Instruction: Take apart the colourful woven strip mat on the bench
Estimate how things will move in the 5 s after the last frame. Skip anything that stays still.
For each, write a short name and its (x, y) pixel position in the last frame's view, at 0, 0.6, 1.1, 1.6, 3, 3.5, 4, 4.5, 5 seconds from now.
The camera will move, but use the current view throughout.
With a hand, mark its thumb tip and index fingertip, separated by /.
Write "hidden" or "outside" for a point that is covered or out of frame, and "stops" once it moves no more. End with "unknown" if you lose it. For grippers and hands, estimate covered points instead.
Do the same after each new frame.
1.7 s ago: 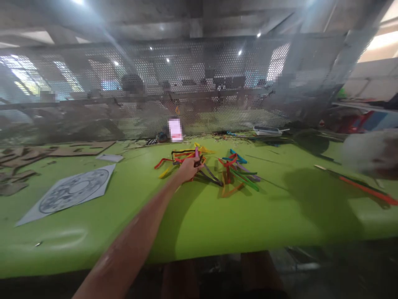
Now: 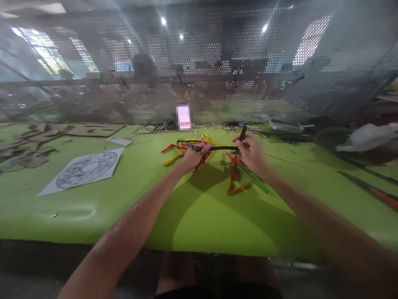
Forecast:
black strip: (218, 148) (219, 148) (220, 157) (219, 155) (213, 154) (218, 159) (218, 159) (215, 166) (216, 159)
red strip: (238, 158) (242, 152) (233, 138) (243, 135) (223, 155) (226, 153) (228, 154) (223, 158) (225, 159)
left hand: (212, 144)/(207, 155) (212, 142)/(206, 154) (215, 148)/(209, 152) (214, 149)/(210, 150) (217, 146)/(215, 146) (229, 157)/(225, 153) (232, 155)/(228, 157) (231, 169)/(227, 161) (224, 164)/(224, 166)
right hand: (234, 139)/(232, 142) (240, 154)/(234, 150) (245, 144)/(239, 142) (249, 140)/(246, 136) (235, 152)/(230, 151) (227, 155)/(227, 151) (225, 156)/(224, 140) (224, 164)/(217, 149) (226, 165)/(219, 154)

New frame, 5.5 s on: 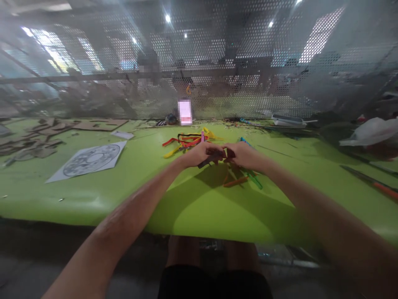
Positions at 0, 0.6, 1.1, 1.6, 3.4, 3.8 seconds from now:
black strip: (211, 158) (212, 155) (219, 158) (209, 152) (218, 162) (218, 162)
left hand: (224, 161)/(226, 158) (228, 151)/(225, 152) (226, 154)/(225, 153) (221, 149)/(221, 152) (216, 152)/(222, 154) (217, 151)/(221, 152)
right hand: (228, 159)/(222, 156) (225, 156)/(224, 161) (226, 157)/(217, 150) (228, 153)/(223, 156) (238, 148)/(222, 141) (234, 149)/(220, 138)

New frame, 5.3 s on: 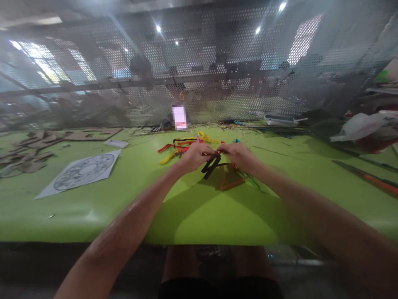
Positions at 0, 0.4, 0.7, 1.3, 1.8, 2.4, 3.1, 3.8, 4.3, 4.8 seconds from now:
black strip: (212, 164) (209, 167) (212, 165) (214, 162) (212, 146) (207, 139) (216, 139) (211, 144) stops
red strip: (218, 153) (219, 153) (219, 152) (219, 152) (221, 140) (226, 131) (221, 139) (220, 150) (216, 134) (214, 135)
left hand: (216, 156)/(220, 158) (215, 159)/(218, 161) (216, 157)/(220, 158) (211, 157)/(219, 157) (211, 149)/(213, 133) (203, 145)/(205, 141) (213, 150)/(215, 146) (211, 148)/(213, 146) (211, 155)/(218, 139) (213, 155)/(219, 142)

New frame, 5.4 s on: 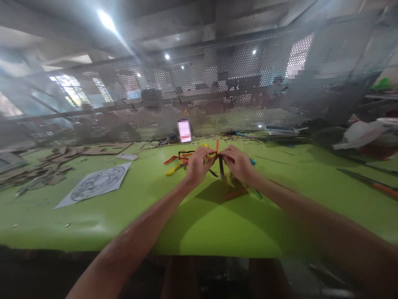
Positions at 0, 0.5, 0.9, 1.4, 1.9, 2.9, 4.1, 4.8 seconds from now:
black strip: (221, 164) (221, 165) (221, 166) (209, 168) (213, 172) (211, 172) (210, 166) (208, 171)
red strip: (218, 149) (218, 156) (217, 157) (219, 153) (219, 155) (220, 158) (219, 160) (219, 162)
left hand: (216, 156)/(217, 153) (218, 156)/(220, 158) (218, 158)/(219, 160) (214, 153)/(212, 155) (217, 154)/(215, 155) (219, 161)/(215, 159) (218, 162)/(212, 169) (218, 165)/(215, 171)
right hand: (223, 156)/(216, 157) (222, 157)/(216, 159) (222, 158)/(215, 160) (225, 152)/(219, 153) (221, 156)/(212, 155) (220, 159)/(215, 162) (219, 160)/(223, 166) (219, 165)/(224, 168)

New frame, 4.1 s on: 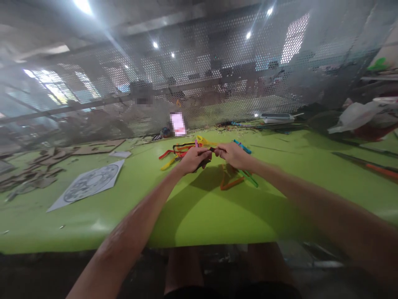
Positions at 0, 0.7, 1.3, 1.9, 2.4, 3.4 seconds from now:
left hand: (214, 153)/(209, 160) (215, 156)/(212, 162) (213, 158)/(211, 164) (212, 156)/(209, 162) (210, 157)/(208, 162) (209, 160)/(210, 163)
right hand: (215, 151)/(219, 157) (216, 155)/(221, 159) (218, 157)/(223, 162) (218, 156)/(223, 160) (220, 153)/(222, 158) (221, 158)/(222, 163)

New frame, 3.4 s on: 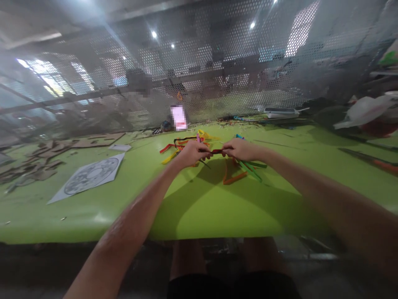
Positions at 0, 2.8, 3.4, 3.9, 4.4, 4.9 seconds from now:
right hand: (224, 153)/(225, 158) (227, 147)/(221, 150) stops

